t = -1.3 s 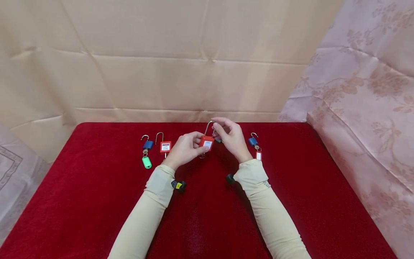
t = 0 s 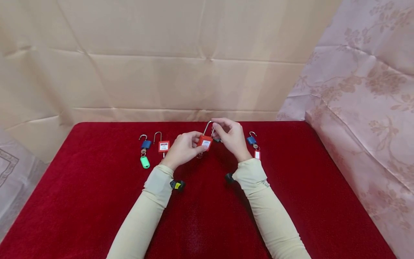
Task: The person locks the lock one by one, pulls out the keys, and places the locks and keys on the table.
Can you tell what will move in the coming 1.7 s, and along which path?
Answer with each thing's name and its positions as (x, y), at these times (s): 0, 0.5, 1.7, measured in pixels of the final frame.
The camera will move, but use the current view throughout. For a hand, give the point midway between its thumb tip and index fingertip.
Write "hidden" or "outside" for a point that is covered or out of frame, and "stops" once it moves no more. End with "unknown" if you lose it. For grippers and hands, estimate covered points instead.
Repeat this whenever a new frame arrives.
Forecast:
red padlock with white label: (206, 142) (205, 141) (200, 133)
silver key on ring: (200, 155) (200, 154) (199, 144)
left hand: (207, 142) (207, 142) (199, 131)

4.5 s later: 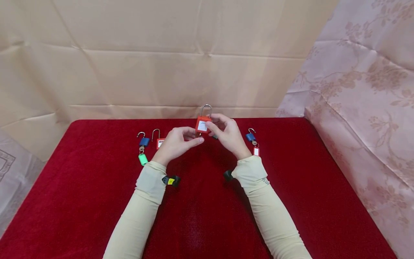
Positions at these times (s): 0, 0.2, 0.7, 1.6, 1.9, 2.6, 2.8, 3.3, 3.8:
red padlock with white label: (203, 125) (203, 125) (202, 126) (205, 124) (205, 124) (205, 125) (205, 125) (203, 123) (217, 113)
right hand: (207, 121) (207, 121) (207, 122) (208, 118) (209, 118) (208, 119) (209, 118) (207, 117) (223, 107)

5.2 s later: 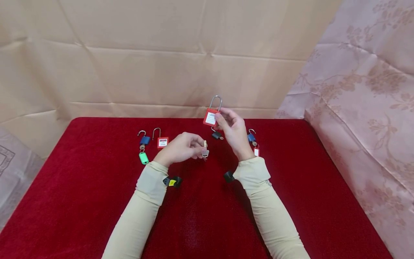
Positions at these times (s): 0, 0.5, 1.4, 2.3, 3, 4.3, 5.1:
red padlock with white label: (212, 118) (209, 120) (206, 122) (205, 124) (205, 125) (200, 140) (199, 142)
silver key on ring: (205, 150) (204, 160) (201, 165) stops
left hand: (207, 150) (204, 157) (201, 161) (200, 163) (199, 158) (197, 142) (198, 147)
right hand: (217, 113) (214, 115) (212, 117) (210, 118) (209, 119) (204, 135) (204, 140)

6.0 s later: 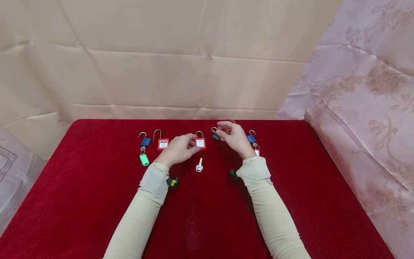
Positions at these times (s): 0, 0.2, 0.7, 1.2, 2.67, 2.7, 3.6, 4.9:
red padlock with white label and key: (230, 132) (230, 132) (231, 134) (231, 133) (224, 129) (223, 129) (205, 135) (207, 141)
left hand: (199, 143) (201, 142) (204, 143) (204, 143) (203, 142) (203, 142) (203, 136) (205, 141)
right hand: (217, 128) (225, 125) (231, 128) (232, 131) (227, 126) (227, 126) (210, 132) (213, 122)

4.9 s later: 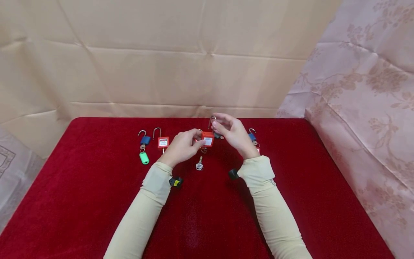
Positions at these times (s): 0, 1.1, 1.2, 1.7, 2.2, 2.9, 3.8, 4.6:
red padlock with white label and key: (208, 140) (208, 140) (207, 140) (209, 140) (208, 140) (204, 130) (206, 131) (208, 124)
left hand: (205, 139) (205, 139) (205, 139) (206, 140) (206, 139) (202, 131) (203, 131) (207, 136)
right hand: (213, 120) (212, 122) (212, 122) (212, 122) (211, 124) (210, 125) (209, 128) (213, 121)

